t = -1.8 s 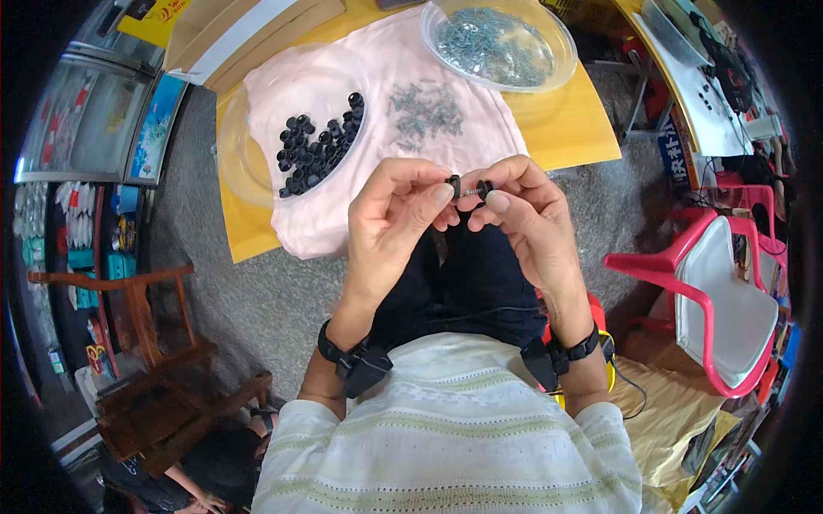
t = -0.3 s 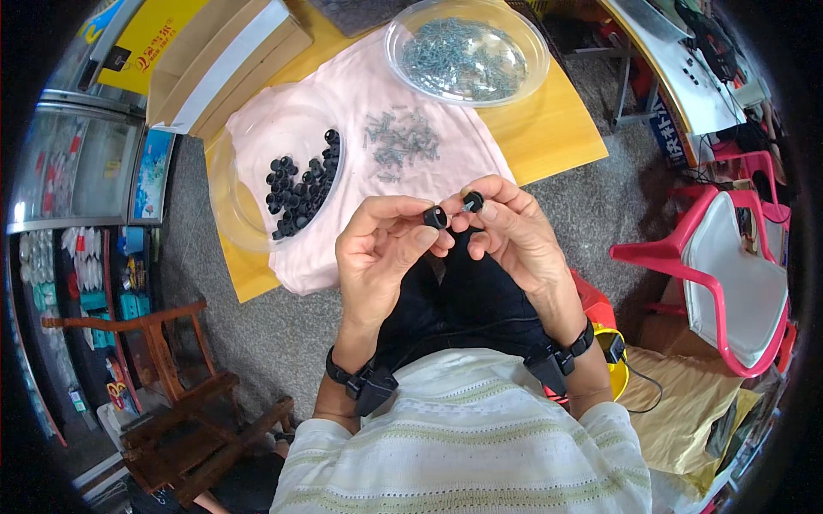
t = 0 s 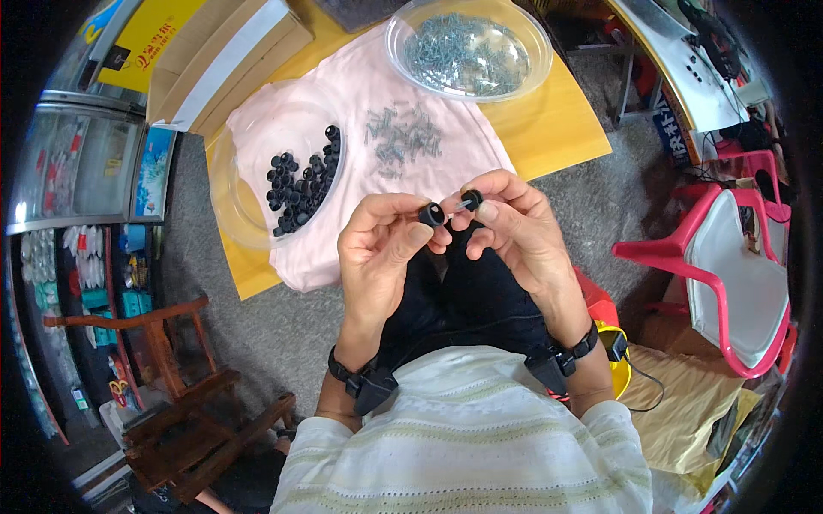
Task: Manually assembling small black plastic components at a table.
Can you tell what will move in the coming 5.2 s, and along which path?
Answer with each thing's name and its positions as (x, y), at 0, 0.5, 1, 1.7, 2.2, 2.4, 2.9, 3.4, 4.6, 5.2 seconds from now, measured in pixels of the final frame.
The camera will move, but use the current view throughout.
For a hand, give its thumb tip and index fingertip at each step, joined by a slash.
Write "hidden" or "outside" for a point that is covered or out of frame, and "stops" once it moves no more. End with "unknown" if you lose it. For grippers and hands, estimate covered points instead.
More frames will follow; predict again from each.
black plastic cap: (431, 215) (422, 216) (432, 215) (437, 211) (435, 207) (440, 206) (431, 187) outside hidden hidden
black plastic plug: (472, 199) (453, 215) (448, 214) (445, 210) (441, 205) (446, 206) (434, 187) outside hidden hidden
small metal spring: (462, 204) (443, 218) hidden hidden hidden hidden hidden hidden hidden hidden
black plastic plug: hidden hidden hidden hidden hidden hidden hidden hidden (430, 229) (439, 189)
left hand: (420, 231)/(415, 202) (410, 227)/(411, 200) (424, 228)/(421, 202) (433, 224)/(423, 203) (431, 226)/(422, 202) (438, 224)/(427, 202) (431, 207)/(415, 181) (280, 178)/(275, 165) (416, 234)/(421, 218) (389, 178)/(390, 168)
right hand: (488, 200)/(466, 188) (461, 228)/(464, 205) (456, 236)/(458, 207) (465, 233)/(457, 192) (456, 235)/(450, 192) (455, 231)/(455, 188) (445, 208)/(440, 175) outside (443, 241)/(436, 217) (451, 199)/(451, 188)

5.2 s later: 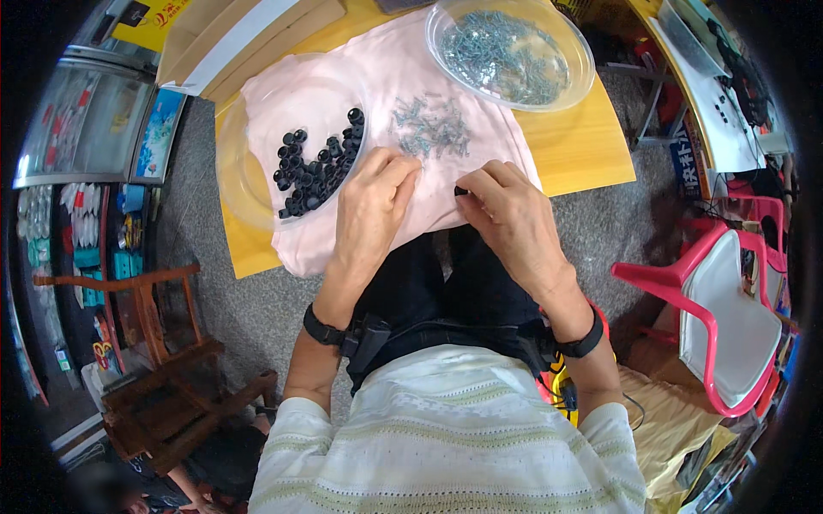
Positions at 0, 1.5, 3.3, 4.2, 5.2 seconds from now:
black plastic plug: (460, 191) (461, 210) (479, 186) (448, 203) (484, 237)
small metal spring: hidden (447, 209) (470, 190) (439, 207) (469, 239)
black plastic cap: hidden hidden hidden (399, 197) (443, 236)
left hand: (409, 172)/(412, 161) (437, 224)/(435, 207) (351, 162)/(352, 146) (400, 212)/(394, 170) (437, 254)/(437, 220)
right hand: (471, 203)/(473, 191) (472, 218)/(457, 201) (485, 194)/(481, 175) (447, 218)/(444, 191) (494, 250)/(488, 225)

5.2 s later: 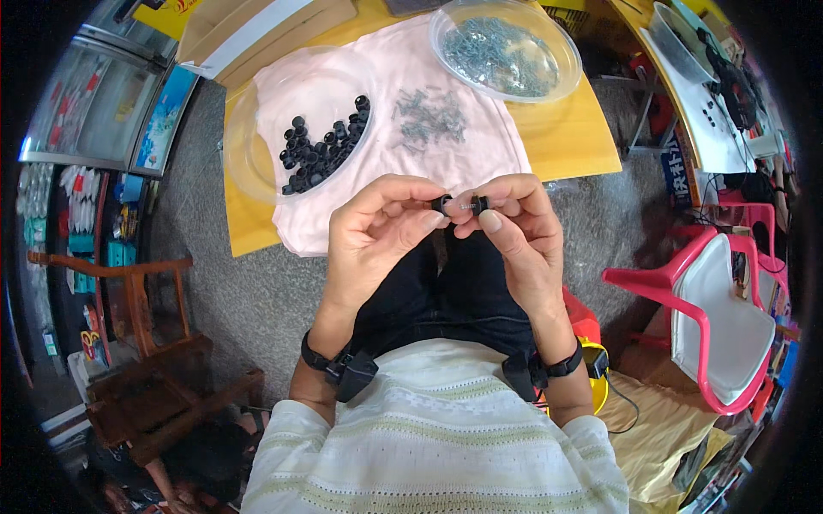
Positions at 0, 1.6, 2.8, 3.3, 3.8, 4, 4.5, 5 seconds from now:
black plastic plug: (480, 204) (451, 193) (457, 195) (456, 189) (454, 185) (459, 185) (484, 177) outside
black plastic cap: (441, 204) (435, 195) (448, 195) (449, 190) (448, 186) (454, 186) (480, 180) outside
left hand: (435, 221)/(436, 189) (426, 214)/(418, 185) (440, 214)/(438, 187) (443, 211)/(438, 187) (445, 206)/(433, 192) (449, 204)/(439, 191) (477, 211)/(462, 172) (314, 139)/(315, 132)
right hand: (489, 216)/(484, 193) (459, 210)/(463, 180) (467, 220)/(469, 185) (467, 209)/(469, 175) (462, 213)/(467, 171) (467, 210)/(470, 170) (473, 196)/(488, 166) outside

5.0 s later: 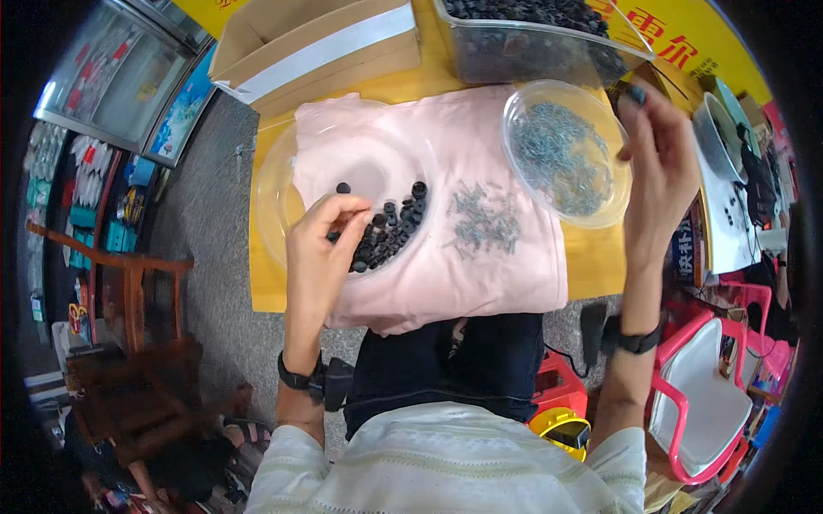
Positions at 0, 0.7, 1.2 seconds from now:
left hand: (362, 214)/(363, 206) (382, 213)/(390, 203) (414, 248)/(414, 212)
right hand: (627, 110)/(632, 96) (549, 145)/(550, 122) (467, 284)/(465, 261)

